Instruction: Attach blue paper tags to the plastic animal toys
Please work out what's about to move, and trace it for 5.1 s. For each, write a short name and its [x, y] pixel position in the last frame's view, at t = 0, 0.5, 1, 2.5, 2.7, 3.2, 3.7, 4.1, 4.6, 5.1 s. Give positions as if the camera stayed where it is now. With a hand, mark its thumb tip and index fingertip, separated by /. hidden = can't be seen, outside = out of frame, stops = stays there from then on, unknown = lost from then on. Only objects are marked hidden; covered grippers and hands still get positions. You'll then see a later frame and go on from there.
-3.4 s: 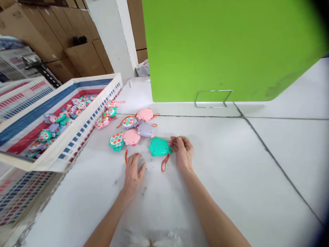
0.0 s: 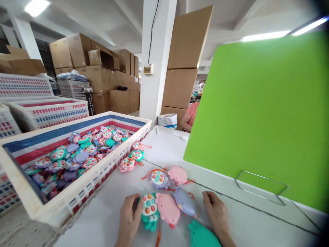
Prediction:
purple plastic animal toy with orange strap: [184, 202] [184, 202] [184, 202] [184, 202] [184, 202] [184, 202] [194, 205] [192, 190] [172, 185] [142, 183]
left hand: [142, 200]/[141, 198] [142, 201]/[142, 200] [142, 201]/[143, 203] [145, 200]/[144, 201] [146, 200]/[145, 200] [143, 196]/[142, 197] [196, 212]/[206, 204] [197, 195]/[201, 188] [179, 191]/[179, 180] [153, 186]/[150, 178]
right hand: [204, 194]/[203, 197] [202, 195]/[203, 197] [201, 194]/[203, 197] [203, 191]/[203, 196] [203, 191]/[204, 196] [204, 189]/[203, 194] [209, 189]/[204, 192] [211, 189]/[205, 191] [208, 190]/[203, 192] [205, 191]/[202, 193]

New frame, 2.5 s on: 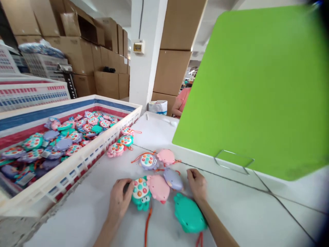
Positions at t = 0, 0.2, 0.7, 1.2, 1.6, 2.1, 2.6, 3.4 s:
purple plastic animal toy with orange strap: [173, 179] [173, 179] [173, 179] [178, 182] [177, 169] [159, 166] [130, 166] [126, 170]
left hand: [133, 182]/[133, 183] [134, 181]/[134, 182] [132, 178]/[130, 179] [181, 187]/[190, 179] [183, 173]/[187, 166] [167, 171]/[167, 161] [141, 168]/[139, 161] [131, 173]/[134, 165]
right hand: [188, 169]/[187, 173] [188, 168]/[188, 172] [189, 167]/[187, 172] [193, 167]/[189, 169] [195, 166]/[190, 168] [192, 167]/[188, 169] [189, 169]/[186, 171] [188, 170]/[185, 171]

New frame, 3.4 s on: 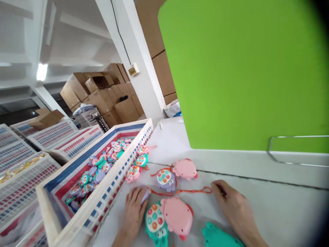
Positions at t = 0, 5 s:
purple plastic animal toy with orange strap: [143, 196] [128, 205]

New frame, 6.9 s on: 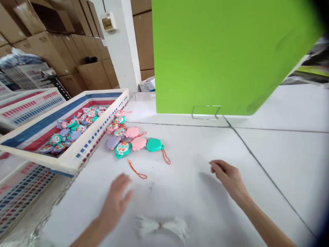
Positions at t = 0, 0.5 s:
bundle of white tag ties: [161, 226] [169, 222]
left hand: [129, 191]/[128, 180] [168, 223]/[164, 233]
right hand: [208, 163]/[207, 168] [226, 196]/[222, 196]

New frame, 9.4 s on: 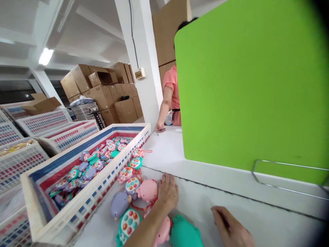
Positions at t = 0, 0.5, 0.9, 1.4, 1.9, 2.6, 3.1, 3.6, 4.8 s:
right hand: [213, 213]/[212, 213] [213, 212]/[212, 213] [215, 212]/[212, 212] outside unknown

